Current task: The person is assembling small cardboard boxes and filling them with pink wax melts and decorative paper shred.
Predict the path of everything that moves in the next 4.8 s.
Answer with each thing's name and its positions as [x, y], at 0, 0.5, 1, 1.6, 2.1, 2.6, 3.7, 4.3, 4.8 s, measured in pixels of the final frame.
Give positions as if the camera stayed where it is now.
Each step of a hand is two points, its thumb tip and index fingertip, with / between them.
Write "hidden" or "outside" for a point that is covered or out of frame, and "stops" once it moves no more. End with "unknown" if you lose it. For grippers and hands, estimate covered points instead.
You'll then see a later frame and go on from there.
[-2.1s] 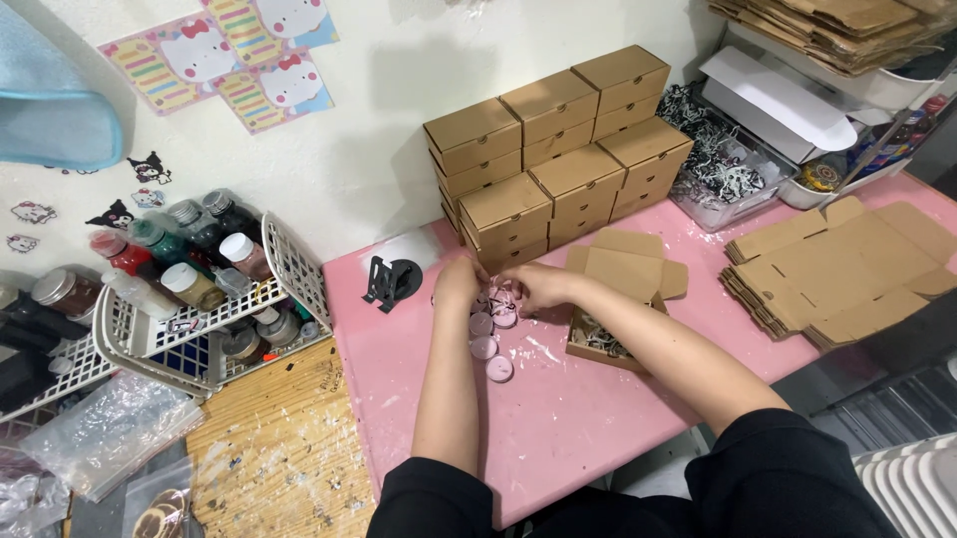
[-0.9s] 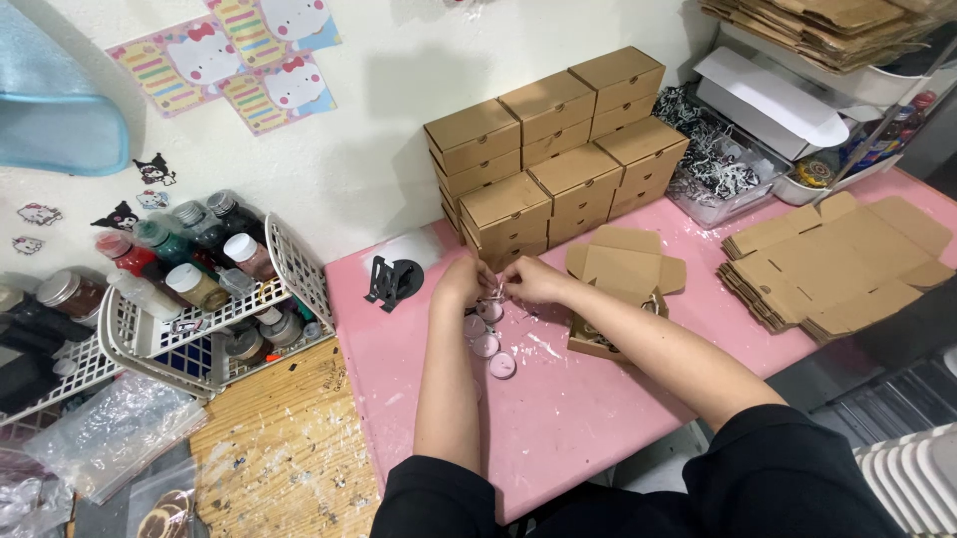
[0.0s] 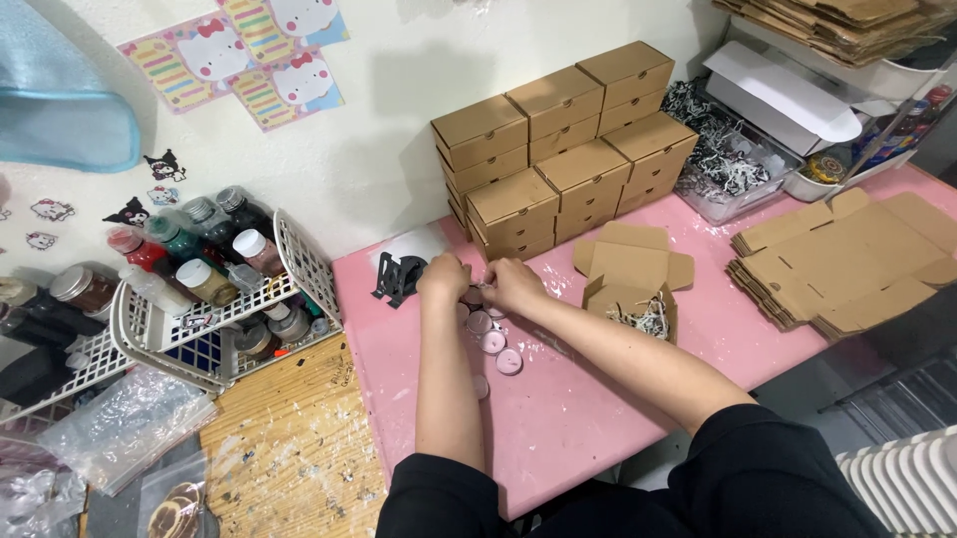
bunch of black and white paper shred: [640, 318] [640, 318] [640, 318] [640, 318] [640, 318] [640, 318] [674, 330] [667, 346] [668, 343]
loose strands of paper shred: [484, 287] [562, 228] [750, 166] [745, 174] hidden hidden hidden hidden hidden
left hand: [467, 267]/[456, 267] [479, 277]/[470, 274] [492, 300]/[479, 292] [485, 298]/[465, 291] [527, 276]/[521, 273] [640, 238]/[644, 223] [623, 371]/[604, 336] [644, 367]/[607, 301] [645, 357]/[614, 303]
right hand: [482, 294]/[488, 283] [572, 220]/[573, 219] [747, 150]/[751, 155] [744, 163]/[745, 164] [695, 203]/[691, 198] [658, 232]/[647, 233] [642, 335]/[629, 332] [652, 314]/[603, 294] [662, 306]/[621, 293]

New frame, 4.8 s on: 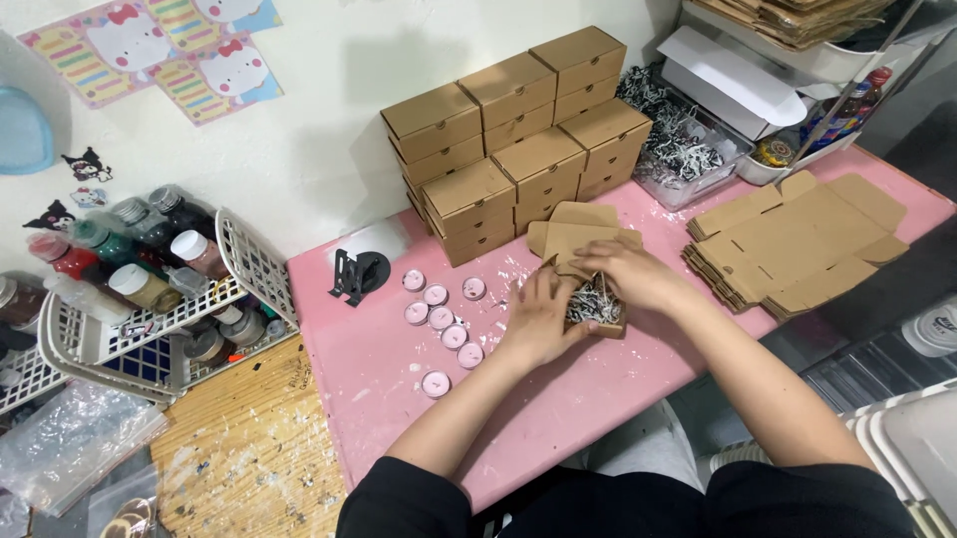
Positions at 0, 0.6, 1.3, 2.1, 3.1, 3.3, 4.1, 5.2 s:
small brown cardboard box: [583, 296] [573, 288] [560, 275] [580, 276] stops
small clear plastic bag: hidden hidden [365, 242] [504, 243] [505, 289] [506, 293] [515, 311] [497, 288]
bunch of black and white paper shred: [592, 303] [560, 305] [576, 292] stops
left hand: [594, 325]/[566, 276] [453, 254]/[458, 250] [394, 236]/[397, 239] [479, 231]/[475, 220] [515, 294]/[499, 268] [510, 296]/[502, 261] [521, 298]/[520, 283] [492, 268]/[492, 256]
right hand: [611, 277]/[573, 266] [594, 312]/[578, 301] [559, 314]/[562, 265] [549, 275]/[556, 233] [535, 296]/[540, 261] [527, 310]/[537, 291] [536, 295]/[539, 286] [471, 363]/[469, 323]

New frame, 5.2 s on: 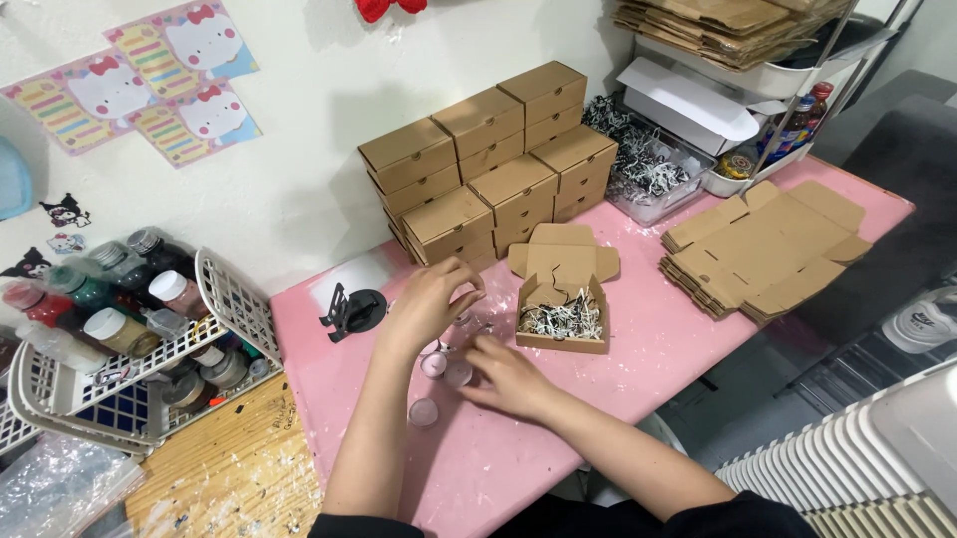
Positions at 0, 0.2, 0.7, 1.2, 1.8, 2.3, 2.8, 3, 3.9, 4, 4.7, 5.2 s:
round pink wax melt: [459, 372] [511, 292] [507, 300] [544, 310] [570, 312] [578, 313] [583, 316] [590, 320] [586, 314] [579, 309] [573, 306] hidden
small clear plastic bag: [481, 317] [496, 331] [513, 334] [533, 289] [551, 303] [560, 311] [568, 313] [575, 317] [569, 311] [563, 308] [559, 308] hidden
bunch of black and white paper shred: [564, 320] [564, 320] [564, 320] [564, 320] [564, 320] [564, 320] [571, 296] [579, 294] [588, 285] [583, 279] [580, 273] hidden
left hand: [476, 298]/[474, 287] [484, 311]/[486, 296] [504, 342]/[509, 331] [516, 286]/[514, 279] [531, 315]/[513, 290] [561, 350]/[534, 280] [563, 352]/[518, 283] [567, 357]/[530, 287] [568, 353]/[517, 275] [560, 342]/[517, 275] [559, 337]/[513, 277] [535, 309]/[520, 281]
right hand: [462, 393]/[457, 353] [519, 321]/[532, 264] [532, 312]/[493, 280] [565, 325]/[555, 307] [582, 309]/[589, 280] [575, 317]/[582, 286] [600, 291]/[606, 283] [616, 288]/[602, 288] [610, 291]/[609, 281] [598, 301]/[598, 283] [577, 321]/[595, 276] [584, 312]/[581, 286]

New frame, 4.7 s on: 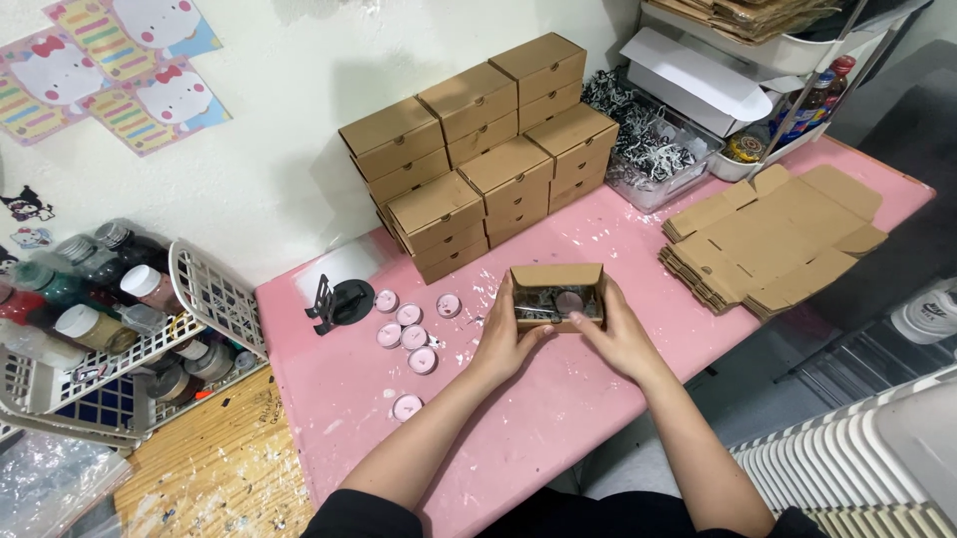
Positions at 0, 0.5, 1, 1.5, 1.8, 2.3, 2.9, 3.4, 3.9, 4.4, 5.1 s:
small brown cardboard box: [556, 299] [552, 297] [546, 289] [589, 125] [567, 123] [564, 116] [574, 116] stops
small brown cardboard box: [776, 233] [776, 233] [776, 233] [776, 233] [776, 233] [776, 233] [776, 233] [784, 234] [783, 236] [743, 199] [527, 248]
left hand: [554, 331]/[506, 269] [529, 303]/[515, 273] [545, 327]/[522, 285] [536, 201]/[496, 161] [433, 211]/[363, 226] [421, 216]/[378, 222] [402, 224]/[349, 240] [612, 265]/[616, 242] [679, 279]/[681, 249] [658, 240]/[666, 254] [462, 264]/[452, 224]
right hand: [573, 316]/[593, 268] [581, 307]/[578, 279] [567, 322]/[570, 287] [606, 142]/[618, 118] [581, 121]/[606, 94] [576, 113]/[604, 98] [589, 112]/[633, 100] [672, 264]/[685, 255] [691, 246]/[691, 252] [760, 239]/[760, 231] [624, 276]/[646, 208]

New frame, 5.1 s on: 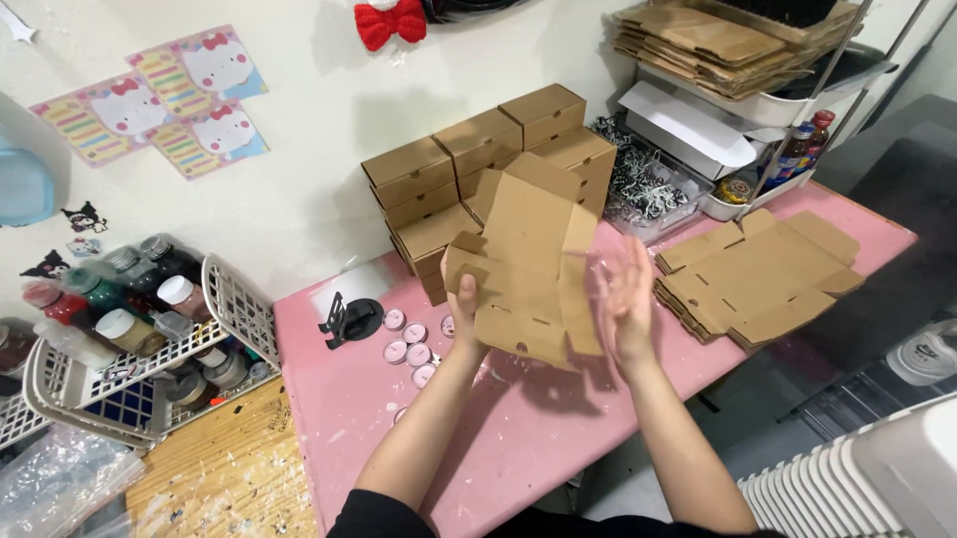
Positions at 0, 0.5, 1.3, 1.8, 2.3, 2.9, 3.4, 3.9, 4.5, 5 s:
small brown cardboard box: [531, 269] [549, 271] [573, 259] [567, 272] [583, 341] [564, 339] stops
bunch of black and white paper shred: hidden hidden hidden hidden hidden hidden [666, 164] [629, 159] [612, 162] [531, 235]
left hand: [473, 282]/[465, 247] [503, 295]/[469, 242] [542, 298]/[507, 245] [530, 306]/[523, 273] [540, 344]/[529, 336] [584, 276]/[558, 269] [663, 200]/[652, 150] [632, 171]/[626, 169] [613, 176]/[613, 174] [527, 246]/[527, 242]
right hand: [618, 297]/[640, 239] [596, 307]/[604, 253] [588, 302]/[611, 265] [593, 305]/[594, 283] [609, 313]/[655, 273] [646, 218]/[666, 189] [665, 177]/[665, 159] [646, 202]/[647, 187] [630, 203]/[630, 193] [663, 201]/[659, 194]

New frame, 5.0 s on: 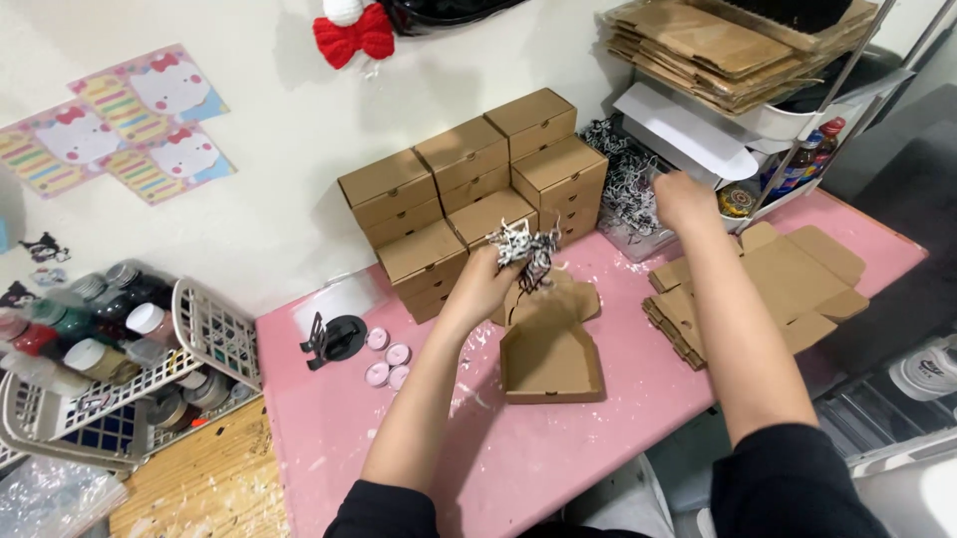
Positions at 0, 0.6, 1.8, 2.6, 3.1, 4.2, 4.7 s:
small brown cardboard box: [550, 351] [550, 351] [546, 350] [540, 340] [528, 357] stops
small clear plastic bag: hidden hidden hidden [337, 296] [377, 269] [459, 322] [458, 326]
bunch of black and white paper shred: [525, 250] [556, 362] [531, 381] [521, 367] [517, 386] stops
left hand: [521, 261]/[522, 257] [533, 374]/[547, 317] [367, 302]/[365, 296] [364, 305]/[356, 300] [363, 291]/[360, 282] [446, 321]/[447, 314] [441, 319]/[443, 316]
right hand: [668, 204]/[664, 195] [578, 363]/[565, 336] [562, 362]/[562, 346] [506, 390]/[511, 378] [489, 350]/[496, 317] [481, 322]/[487, 289] [471, 336]/[473, 317]

